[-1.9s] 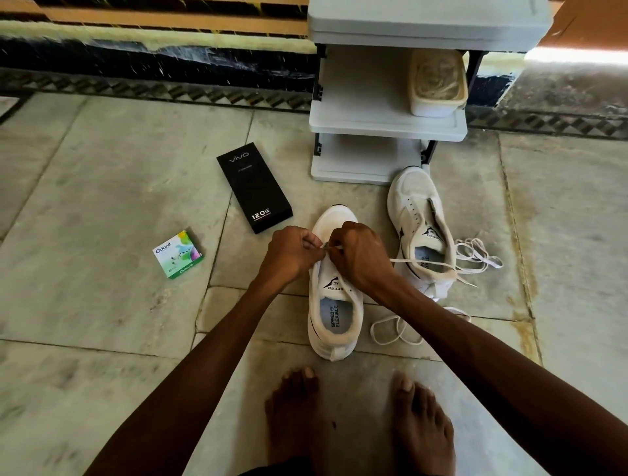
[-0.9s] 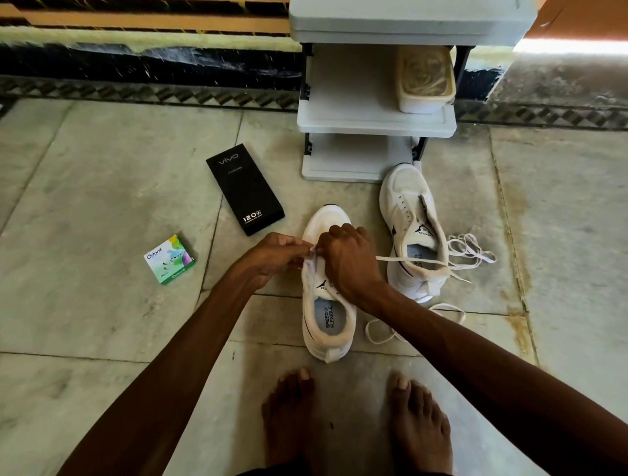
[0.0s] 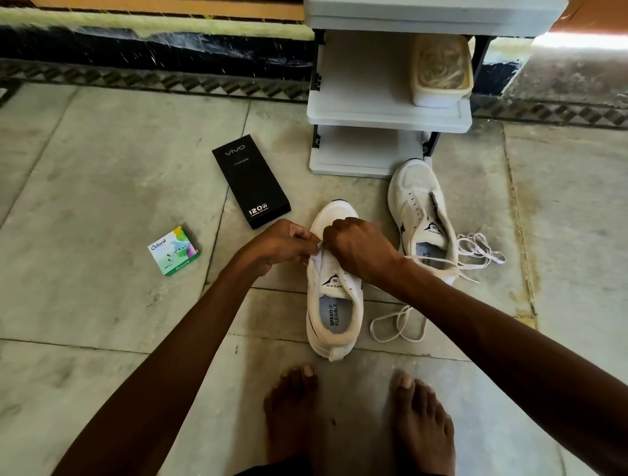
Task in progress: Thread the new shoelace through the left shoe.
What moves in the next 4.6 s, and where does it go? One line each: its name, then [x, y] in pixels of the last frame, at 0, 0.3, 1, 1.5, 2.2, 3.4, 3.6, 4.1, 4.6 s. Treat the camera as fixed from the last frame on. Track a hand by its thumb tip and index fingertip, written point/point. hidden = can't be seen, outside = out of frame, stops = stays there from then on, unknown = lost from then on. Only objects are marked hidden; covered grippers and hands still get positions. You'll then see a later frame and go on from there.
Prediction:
right hand: [338, 244]/[333, 240] [341, 254]/[335, 243] [339, 245]/[333, 239] [344, 256]/[338, 247] [337, 243]/[335, 244] [331, 243]/[331, 241] [340, 256]/[336, 250] [341, 253]/[340, 247] [337, 247]/[337, 249]

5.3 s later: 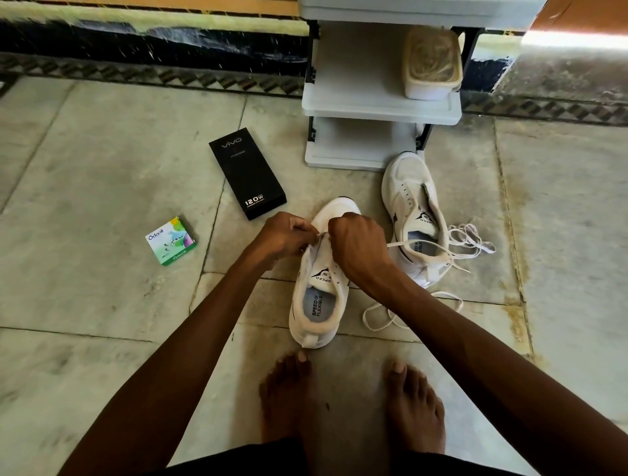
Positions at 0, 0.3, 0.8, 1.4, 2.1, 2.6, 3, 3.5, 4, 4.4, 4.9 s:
right hand: [338, 232]/[336, 231] [336, 229]/[338, 228] [332, 233]/[334, 233] [332, 232]/[333, 234] [330, 235]/[331, 237] [328, 242]/[332, 241] [325, 246]/[331, 245] [330, 243]/[328, 233] [329, 243]/[330, 224] [325, 241]/[336, 220] [325, 241]/[336, 224]

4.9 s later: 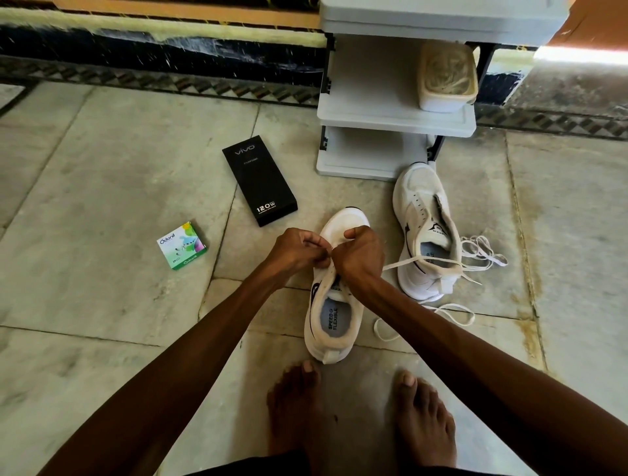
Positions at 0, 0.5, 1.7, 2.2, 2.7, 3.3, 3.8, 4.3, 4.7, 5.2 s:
white shoelace: [420, 258] [423, 258] [425, 260] [426, 260] [428, 260] stops
left hand: [327, 254]/[329, 250] [327, 255]/[330, 250] [328, 256]/[330, 253] [327, 253]/[330, 250] [327, 253]/[332, 249] [343, 274]/[342, 249] [331, 263]/[331, 247] [331, 260]/[332, 248] [333, 245]/[328, 240] [333, 249]/[331, 248]
right hand: [337, 250]/[347, 233] [336, 251]/[340, 238] [328, 254]/[347, 233] [334, 264]/[352, 228] [336, 265]/[343, 232] [342, 260]/[345, 247] [355, 252]/[343, 251] [352, 254]/[349, 248] [348, 248]/[348, 248] [345, 243]/[350, 242]

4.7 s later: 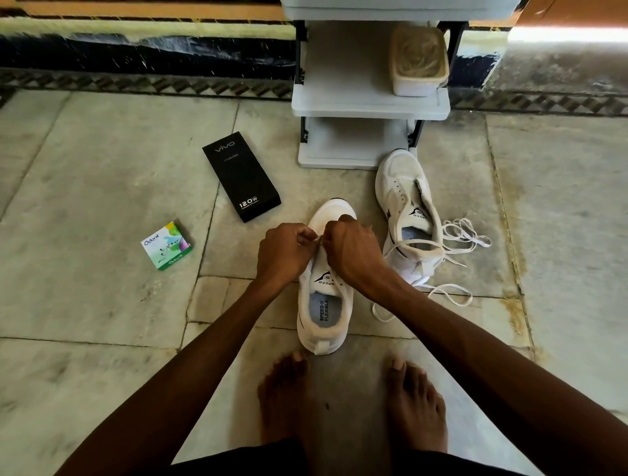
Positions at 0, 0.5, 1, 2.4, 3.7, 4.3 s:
white shoelace: [412, 241] [412, 241] [410, 241] [412, 240] [381, 283] [381, 282]
right hand: [330, 237]/[331, 237] [327, 233]/[333, 231] [325, 233]/[330, 228] [335, 255]/[336, 244] [336, 243]/[322, 231] [337, 245]/[318, 226]

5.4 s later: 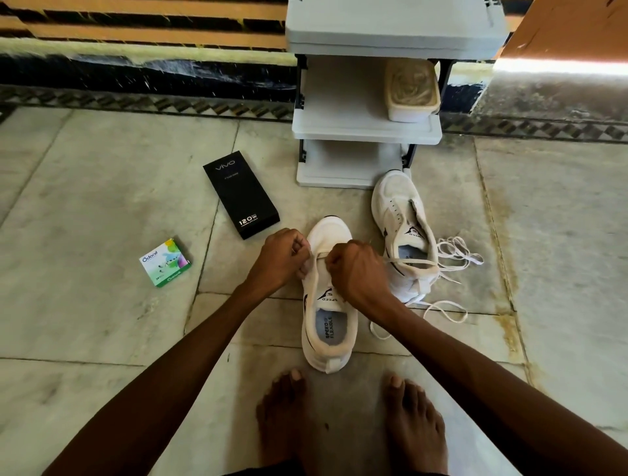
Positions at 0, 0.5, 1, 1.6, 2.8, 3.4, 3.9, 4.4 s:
white shoelace: [412, 261] [393, 256] [311, 226] [325, 212] [313, 255] [295, 272] [295, 269] [289, 272]
left hand: [308, 246]/[307, 250] [283, 225]/[286, 222] [299, 186]/[294, 177] [313, 238]/[318, 238] [295, 219]/[305, 229] [248, 313]/[244, 314] [279, 266]/[268, 255] [339, 196]/[353, 206]
right hand: [335, 264]/[328, 265] [326, 271]/[335, 261] [330, 267]/[336, 261] [333, 269]/[336, 264] [326, 273]/[332, 275] [330, 267]/[337, 270] [348, 265]/[353, 227] [357, 200]/[357, 196]

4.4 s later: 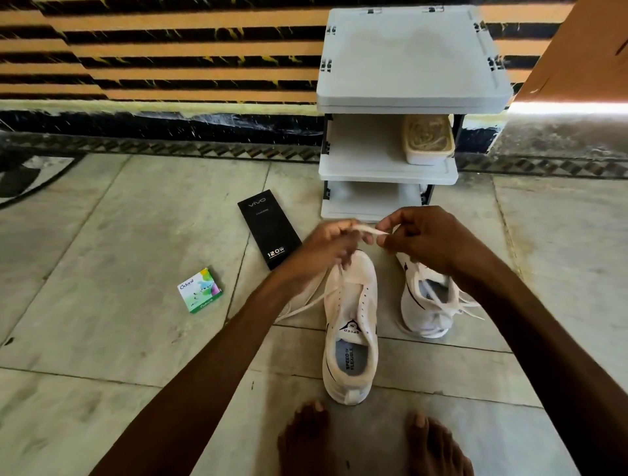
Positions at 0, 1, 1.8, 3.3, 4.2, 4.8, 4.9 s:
white shoelace: [314, 302] [292, 278] [306, 275] [282, 298] [291, 308] stops
left hand: [361, 233]/[373, 243] [363, 272]/[369, 274] [365, 253]/[372, 263] [345, 279]/[346, 279] [353, 278]/[353, 279] [359, 289]/[359, 286] [359, 291]/[361, 286]
right hand: [376, 238]/[377, 234] [374, 266]/[363, 268] [364, 263]/[374, 256] [366, 293]/[359, 281] [363, 297]/[359, 287] [367, 278]/[359, 277] [366, 278]/[362, 279]

